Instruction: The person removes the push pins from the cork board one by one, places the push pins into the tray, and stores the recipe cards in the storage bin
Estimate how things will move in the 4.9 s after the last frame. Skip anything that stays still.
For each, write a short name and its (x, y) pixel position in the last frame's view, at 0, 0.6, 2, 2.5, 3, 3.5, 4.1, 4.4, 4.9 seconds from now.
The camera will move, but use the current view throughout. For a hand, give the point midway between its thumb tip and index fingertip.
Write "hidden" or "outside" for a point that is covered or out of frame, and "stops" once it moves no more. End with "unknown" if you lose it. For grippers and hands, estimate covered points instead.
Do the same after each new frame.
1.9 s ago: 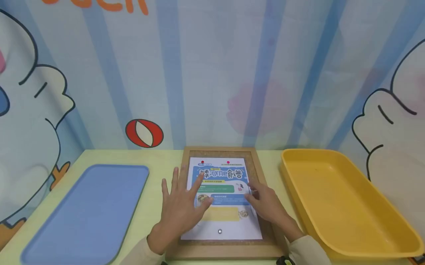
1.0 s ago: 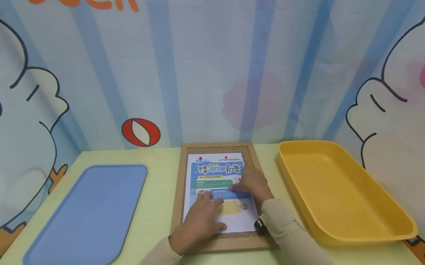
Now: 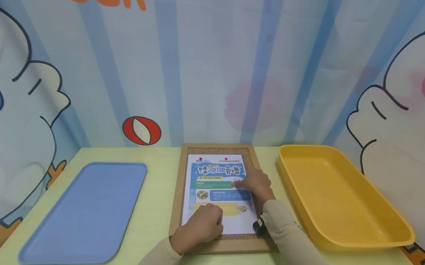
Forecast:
left hand: (217, 221) (218, 219) (218, 220) (217, 220) (219, 220) (219, 220) (224, 213) (227, 204) (222, 188)

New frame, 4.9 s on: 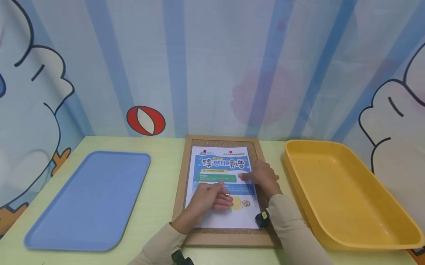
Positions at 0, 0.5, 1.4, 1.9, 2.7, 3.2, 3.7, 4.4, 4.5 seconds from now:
silver thumbtack: (227, 195) (226, 188) (189, 180) (165, 176) (135, 172) (122, 174) (116, 177) hidden hidden
left hand: (226, 183) (219, 173) (184, 168) (162, 164) (140, 165) (131, 168) (126, 172) (121, 182) (120, 183)

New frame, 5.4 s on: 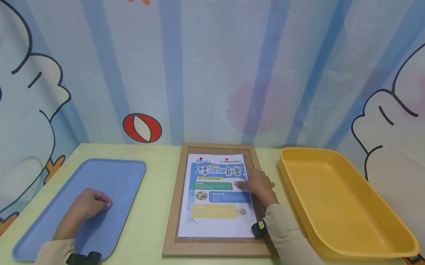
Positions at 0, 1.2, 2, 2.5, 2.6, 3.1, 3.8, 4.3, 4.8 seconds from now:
left hand: (117, 199) (116, 196) (155, 175) (180, 165) (183, 164) (195, 162) (208, 159) (216, 160) (220, 158)

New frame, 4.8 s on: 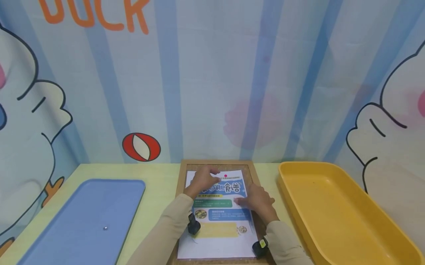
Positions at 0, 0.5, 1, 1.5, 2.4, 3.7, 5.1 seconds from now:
left hand: (219, 173) (223, 172) stops

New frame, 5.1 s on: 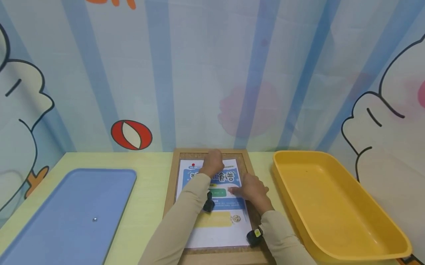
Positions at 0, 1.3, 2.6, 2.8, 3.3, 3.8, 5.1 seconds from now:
pink push pin: hidden hidden (222, 170) (222, 174) (223, 181) (204, 186) (129, 194)
left hand: (220, 163) (216, 159) (220, 162) (221, 165) (221, 172) (203, 174) (137, 184)

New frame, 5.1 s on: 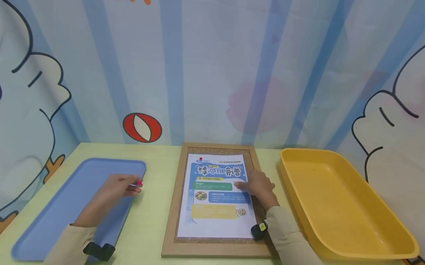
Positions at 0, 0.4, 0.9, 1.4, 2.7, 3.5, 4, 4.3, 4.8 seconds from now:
pink push pin: (139, 184) (122, 186) hidden hidden (113, 197) stops
left hand: (147, 176) (129, 179) (121, 185) (120, 189) (122, 173) (167, 160) (186, 158) (190, 157) (198, 154)

